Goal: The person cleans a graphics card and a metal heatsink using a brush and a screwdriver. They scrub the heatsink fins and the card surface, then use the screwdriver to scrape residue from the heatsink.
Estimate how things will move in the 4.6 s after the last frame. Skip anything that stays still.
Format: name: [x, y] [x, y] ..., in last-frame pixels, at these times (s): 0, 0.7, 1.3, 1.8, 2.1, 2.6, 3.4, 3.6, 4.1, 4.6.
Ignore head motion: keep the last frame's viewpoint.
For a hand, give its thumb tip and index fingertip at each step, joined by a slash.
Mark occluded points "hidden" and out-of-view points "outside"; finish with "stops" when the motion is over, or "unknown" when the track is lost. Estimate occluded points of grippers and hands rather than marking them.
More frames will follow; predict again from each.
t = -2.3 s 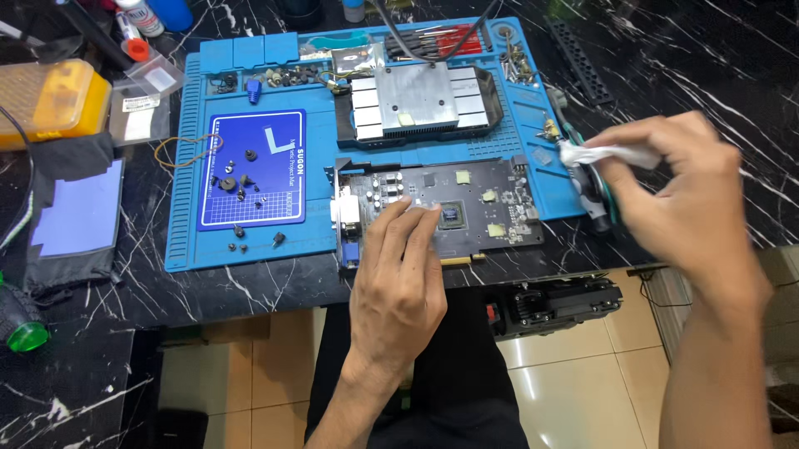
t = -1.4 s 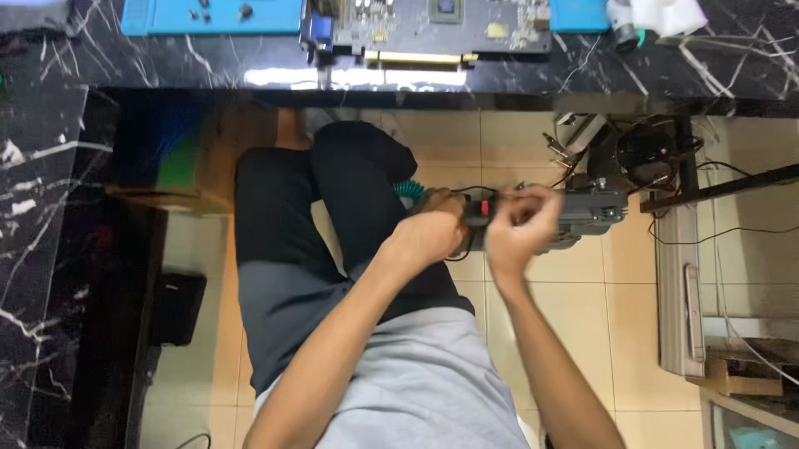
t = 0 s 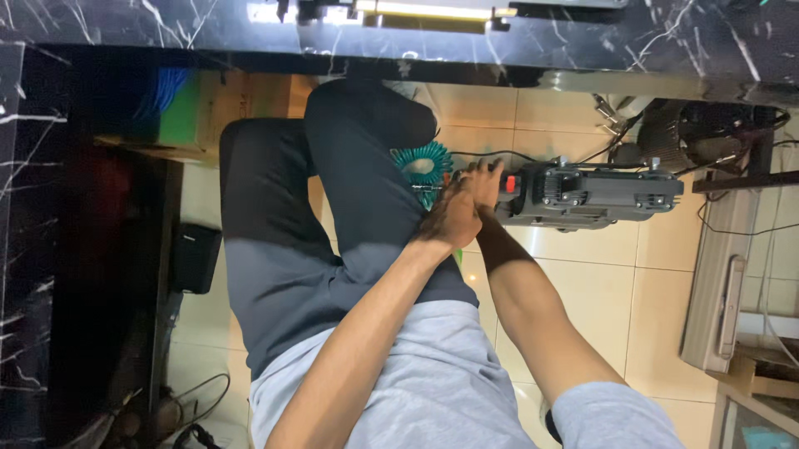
orange air blow gun with metal nozzle: hidden hidden hidden [549, 248] [580, 143] [575, 134] [572, 137] [583, 132] [583, 121] [581, 120]
teal coiled air hose: [422, 168] [422, 168] [412, 158] [447, 196] [568, 324] [608, 298] [609, 316] [614, 312] [612, 309] [615, 321]
left hand: [485, 203]/[479, 186] [474, 200]/[476, 173] [467, 186]/[454, 137] [582, 199]/[596, 230] outside outside outside outside outside outside
right hand: [466, 176]/[465, 178] [464, 197]/[467, 171] [442, 205]/[466, 171] [520, 269]/[522, 253] [563, 193]/[513, 167] [561, 153]/[585, 234] [557, 157]/[536, 208] [566, 150]/[556, 223] [565, 141]/[583, 223] [563, 140]/[579, 223]

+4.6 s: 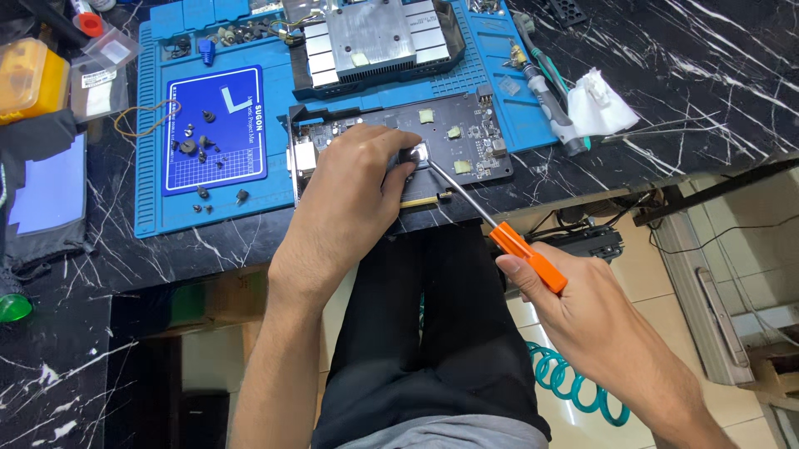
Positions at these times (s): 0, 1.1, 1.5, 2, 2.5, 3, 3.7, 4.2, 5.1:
orange air blow gun with metal nozzle: [512, 243] [509, 246] [512, 248] [516, 250] [520, 245] [517, 245] [551, 227] [558, 217] [563, 210]
teal coiled air hose: [577, 385] [578, 385] [584, 385] [589, 391] [595, 393] [610, 409] [618, 411] [622, 406] [622, 403]
left hand: [412, 168]/[419, 147] [413, 169]/[420, 146] [413, 170]/[421, 146] [413, 169]/[422, 146] [398, 159]/[418, 147] [398, 161]/[420, 147] [432, 161]/[438, 138] [464, 163]/[454, 136] [460, 161]/[454, 136]
right hand: [506, 261]/[541, 310] [499, 266]/[536, 313] [505, 268]/[541, 314] [506, 272]/[538, 317] [511, 264]/[558, 313] [507, 262]/[561, 310] [545, 245]/[555, 298] [546, 231]/[590, 286] [551, 223]/[592, 278]

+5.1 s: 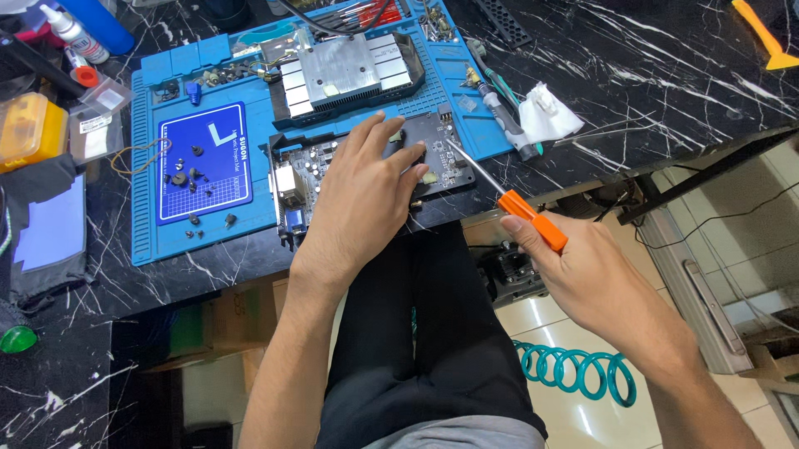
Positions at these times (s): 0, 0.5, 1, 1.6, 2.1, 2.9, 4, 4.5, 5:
orange air blow gun with metal nozzle: [521, 210] [528, 204] [528, 208] [529, 209] [523, 200] [520, 207] [522, 210] [513, 214] [471, 252]
teal coiled air hose: [574, 373] [577, 372] [577, 372] [575, 369] [562, 359] [562, 356] [564, 357] [557, 357] [558, 372]
left hand: [426, 173]/[420, 151] [422, 174]/[416, 151] [427, 177]/[420, 150] [425, 176]/[421, 152] [420, 169]/[422, 156] [421, 155]/[420, 153] [422, 150]/[419, 148] [406, 147]/[408, 144] [351, 181]/[356, 156]
right hand: [510, 222]/[553, 269] [519, 214]/[559, 271] [520, 219]/[548, 274] [525, 221]/[528, 276] [521, 217]/[502, 252] [519, 224]/[500, 262] [521, 225]/[503, 267] [512, 230]/[495, 268] [462, 270]/[510, 306]

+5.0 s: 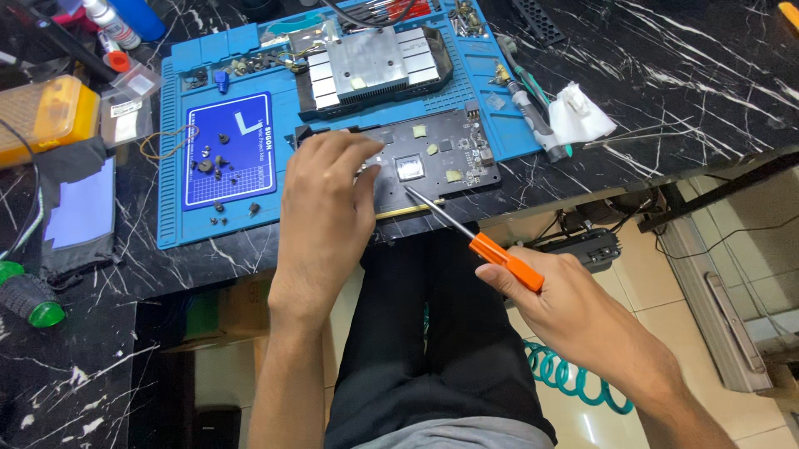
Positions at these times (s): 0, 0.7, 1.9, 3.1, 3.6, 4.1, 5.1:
orange air blow gun with metal nozzle: [492, 252] [485, 248] [476, 238] [597, 269] [496, 295] [427, 281] [428, 291]
teal coiled air hose: [577, 379] [572, 387] [566, 391] [573, 381] [485, 352] [402, 297] [409, 290]
left hand: [375, 175]/[381, 150] [303, 167]/[315, 120] [304, 173]/[318, 128] [449, 210]/[457, 158] [478, 291]/[475, 274] [440, 284]/[414, 274] [442, 290]/[423, 276]
right hand: [482, 270]/[528, 309] [477, 265]/[523, 304] [469, 257]/[513, 295] [617, 302]/[546, 287] [488, 301]/[482, 297] [419, 295]/[416, 282] [449, 285]/[456, 275]

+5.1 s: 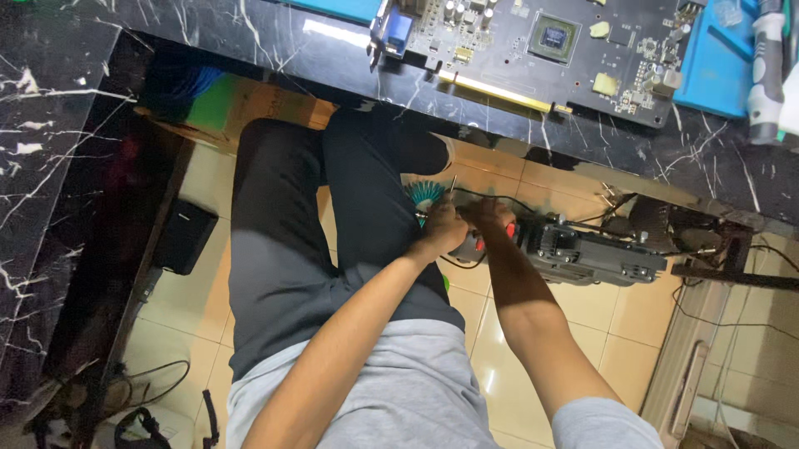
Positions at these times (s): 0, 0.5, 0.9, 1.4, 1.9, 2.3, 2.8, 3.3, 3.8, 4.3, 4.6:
small pale yellow thermal pad: [599, 29] [599, 29] [599, 29] [599, 29] [598, 18] [595, 21] [603, 22] [612, 28] [610, 30] [626, 18] [621, 19]
left hand: [466, 212]/[453, 188] [503, 226]/[506, 196] [504, 271]/[555, 257] [549, 0]/outside outside outside outside outside [510, 5]/outside [534, 23]/outside [545, 41]/outside
right hand: [469, 211]/[481, 207] [470, 205]/[486, 213] [516, 271]/[511, 281] [637, 9]/outside [603, 20]/[609, 6] [603, 26]/[610, 9] [615, 15]/[609, 15] [646, 20]/[647, 12] [615, 28]/[622, 18] [641, 16]/[646, 9] [631, 10]/[643, 12]

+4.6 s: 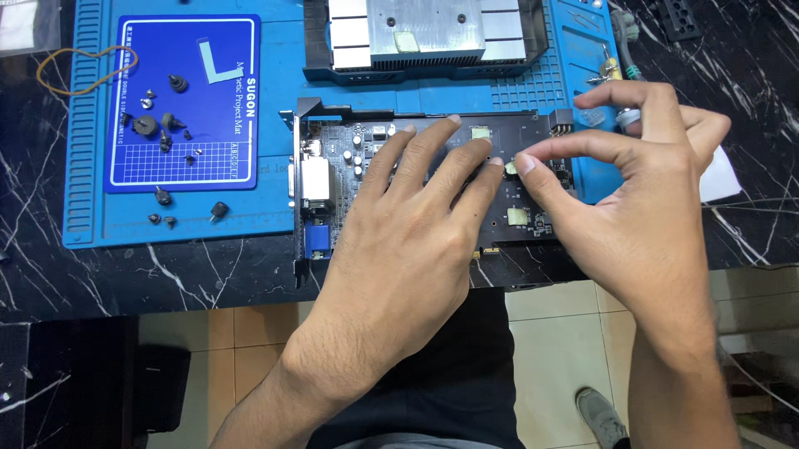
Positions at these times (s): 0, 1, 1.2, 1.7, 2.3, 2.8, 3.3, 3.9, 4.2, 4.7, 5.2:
left hand: [457, 218]/[493, 168] [472, 217]/[507, 173] [469, 216]/[504, 181] [473, 214]/[506, 177] [473, 212]/[496, 177] [478, 207]/[491, 162] [366, 175]/[341, 95] [401, 99]/outside [410, 107]/outside [415, 100]/outside [308, 129]/[274, 93]
right hand: [517, 161]/[527, 157] [522, 160]/[528, 156] [526, 160]/[533, 154] [536, 171]/[528, 169] [537, 170]/[531, 169] [537, 178]/[541, 183] [576, 212]/[558, 154] [484, 100]/outside [486, 103]/outside [458, 104]/outside [566, 143]/[563, 91]

